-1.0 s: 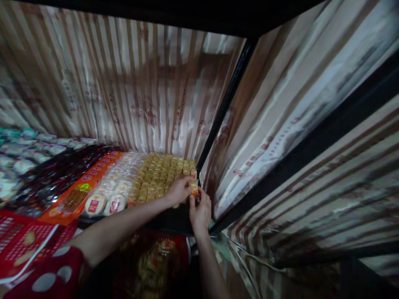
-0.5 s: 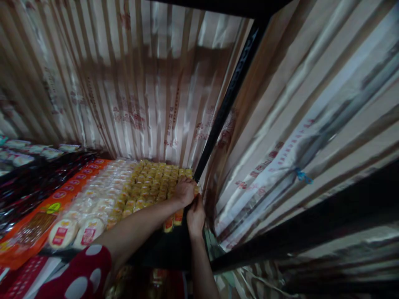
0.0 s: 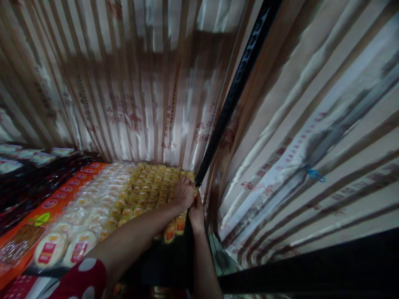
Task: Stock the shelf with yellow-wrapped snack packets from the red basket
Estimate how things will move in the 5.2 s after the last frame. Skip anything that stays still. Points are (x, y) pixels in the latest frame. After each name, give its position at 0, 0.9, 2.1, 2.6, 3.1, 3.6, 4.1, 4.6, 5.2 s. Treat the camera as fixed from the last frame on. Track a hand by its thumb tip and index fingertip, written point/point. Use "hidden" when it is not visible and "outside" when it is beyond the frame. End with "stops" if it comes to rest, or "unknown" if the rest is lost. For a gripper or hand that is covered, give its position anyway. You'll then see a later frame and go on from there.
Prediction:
yellow-wrapped snack packet: hidden hidden hidden hidden hidden outside (179, 265) (197, 210) (191, 199)

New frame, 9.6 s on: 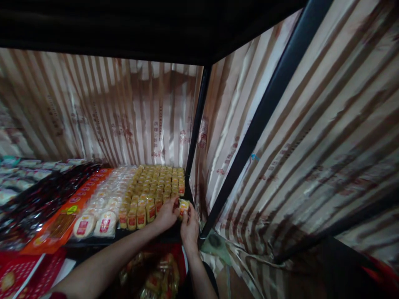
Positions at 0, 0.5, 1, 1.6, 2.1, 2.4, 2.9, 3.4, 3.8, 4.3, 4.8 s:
yellow-wrapped snack packet: (184, 208) (187, 194) (183, 194) stops
left hand: (176, 210)/(180, 199) (176, 219)/(182, 209) (174, 224)/(180, 211) (174, 221)/(180, 210) (175, 221)/(180, 211) (175, 222)/(180, 210) (178, 224)/(180, 212) (179, 223)/(181, 211) (181, 224)/(181, 212) (181, 225)/(182, 216) (174, 239)/(179, 228)
right hand: (187, 212)/(188, 203) (189, 196)/(191, 191) (185, 193)/(187, 189) (182, 192)/(186, 189) (182, 193)/(186, 187) (184, 193)/(187, 189) (183, 192)/(184, 191) (182, 193)/(182, 194) (183, 194)/(183, 195) (188, 194)/(188, 193) (178, 233)/(175, 233)

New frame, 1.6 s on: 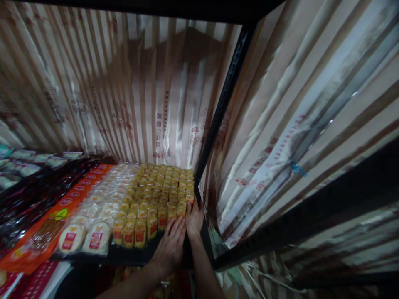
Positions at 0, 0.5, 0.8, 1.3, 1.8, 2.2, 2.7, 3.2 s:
left hand: (179, 241)/(188, 226) (181, 241)/(187, 227) (181, 242)/(188, 227) (184, 244)/(187, 228) (186, 244)/(189, 227) (188, 246)/(189, 228) (188, 247)/(190, 233) (179, 268)/(186, 251)
right hand: (190, 202)/(195, 196) (191, 204)/(195, 195) (194, 204)/(197, 198) (192, 204)/(193, 200) (191, 204)/(190, 204) (192, 205)/(191, 205) (199, 207)/(198, 203) (185, 270)/(181, 264)

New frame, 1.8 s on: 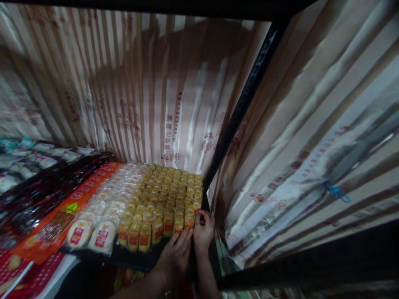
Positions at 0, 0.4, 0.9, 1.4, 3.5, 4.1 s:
left hand: (190, 256)/(193, 237) (192, 258)/(194, 238) (191, 259)/(194, 244) (182, 282)/(189, 264) outside outside
right hand: (198, 213)/(197, 213) (198, 214)/(198, 213) (206, 218)/(205, 213) (189, 288)/(183, 280) outside outside/(158, 295)

